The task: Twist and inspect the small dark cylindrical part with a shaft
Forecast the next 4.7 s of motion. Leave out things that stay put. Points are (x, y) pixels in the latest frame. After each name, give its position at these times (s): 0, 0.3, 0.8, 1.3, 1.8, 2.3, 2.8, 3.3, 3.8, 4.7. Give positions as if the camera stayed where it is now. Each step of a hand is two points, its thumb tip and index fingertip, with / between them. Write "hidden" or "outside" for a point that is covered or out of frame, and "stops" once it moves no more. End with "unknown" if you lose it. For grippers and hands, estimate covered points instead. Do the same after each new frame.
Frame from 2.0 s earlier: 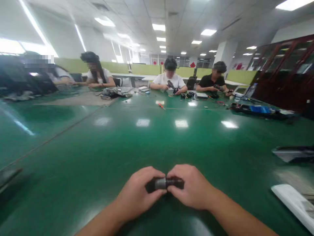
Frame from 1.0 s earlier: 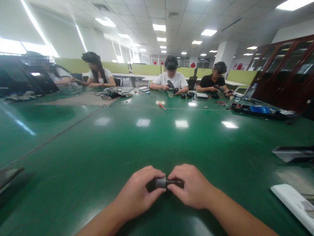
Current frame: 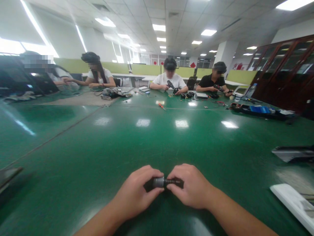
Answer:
left hand: (159, 187)/(163, 179) (158, 186)/(162, 179) (159, 186)/(162, 178) (159, 186)/(162, 178) (158, 185)/(162, 178) (158, 185)/(162, 177) (157, 185)/(161, 177) (156, 185)/(159, 176) stops

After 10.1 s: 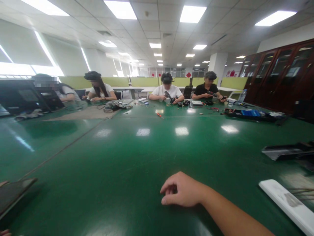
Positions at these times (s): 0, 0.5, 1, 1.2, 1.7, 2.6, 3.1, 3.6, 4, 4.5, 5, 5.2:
dark cylindrical part with grey band and shaft: hidden hidden (111, 166) (150, 165) (154, 179) (156, 182) stops
small dark sleeve with markings: hidden hidden hidden hidden (172, 176) (172, 180) stops
right hand: (161, 207)/(160, 197) (162, 207)/(160, 197) (164, 194)/(163, 190) (170, 176)/(168, 170) (172, 186)/(164, 172) (167, 187)/(163, 181) (167, 188)/(164, 185) (167, 188)/(165, 185) (167, 188)/(166, 186) stops

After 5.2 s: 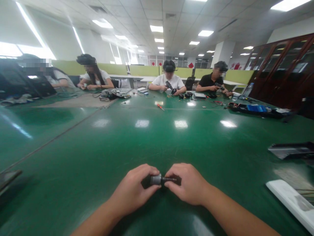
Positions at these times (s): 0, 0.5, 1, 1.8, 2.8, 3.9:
dark cylindrical part with grey band and shaft: (154, 180) (154, 180) (153, 178) (152, 178) (150, 176) (149, 175)
small dark sleeve with markings: (173, 180) (173, 179) (174, 178) (175, 177) (176, 174) (177, 172)
left hand: (157, 185)/(158, 178) (157, 184)/(158, 178) (155, 183)/(157, 176) (154, 182)/(156, 175) (153, 180)/(154, 173) (151, 179)/(152, 171)
right hand: (167, 185)/(167, 182) (168, 184)/(168, 181) (169, 183)/(169, 180) (170, 181)/(170, 179) (172, 180)/(172, 178) (173, 178)/(173, 176)

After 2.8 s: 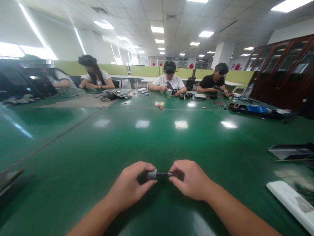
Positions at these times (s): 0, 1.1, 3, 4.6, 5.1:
dark cylindrical part with grey band and shaft: (151, 176) (150, 174) outside hidden hidden
small dark sleeve with markings: (177, 174) (177, 172) (167, 204) hidden hidden
left hand: (153, 180)/(154, 173) (152, 179)/(153, 171) (138, 217)/(143, 196) unknown
right hand: (172, 180)/(172, 178) (173, 178)/(174, 176) (168, 217)/(163, 203) (166, 190)/(157, 182) (172, 187)/(164, 178)

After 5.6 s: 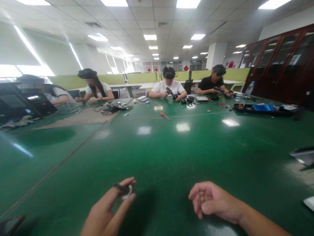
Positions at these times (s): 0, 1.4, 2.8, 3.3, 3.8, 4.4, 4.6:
dark cylindrical part with grey band and shaft: (125, 191) (178, 198) (178, 200) stops
left hand: (140, 195)/(141, 181) (182, 203)/(184, 194) stops
right hand: (201, 211)/(190, 199) (187, 202)/(184, 199) (188, 203)/(186, 200) (188, 202)/(187, 201) stops

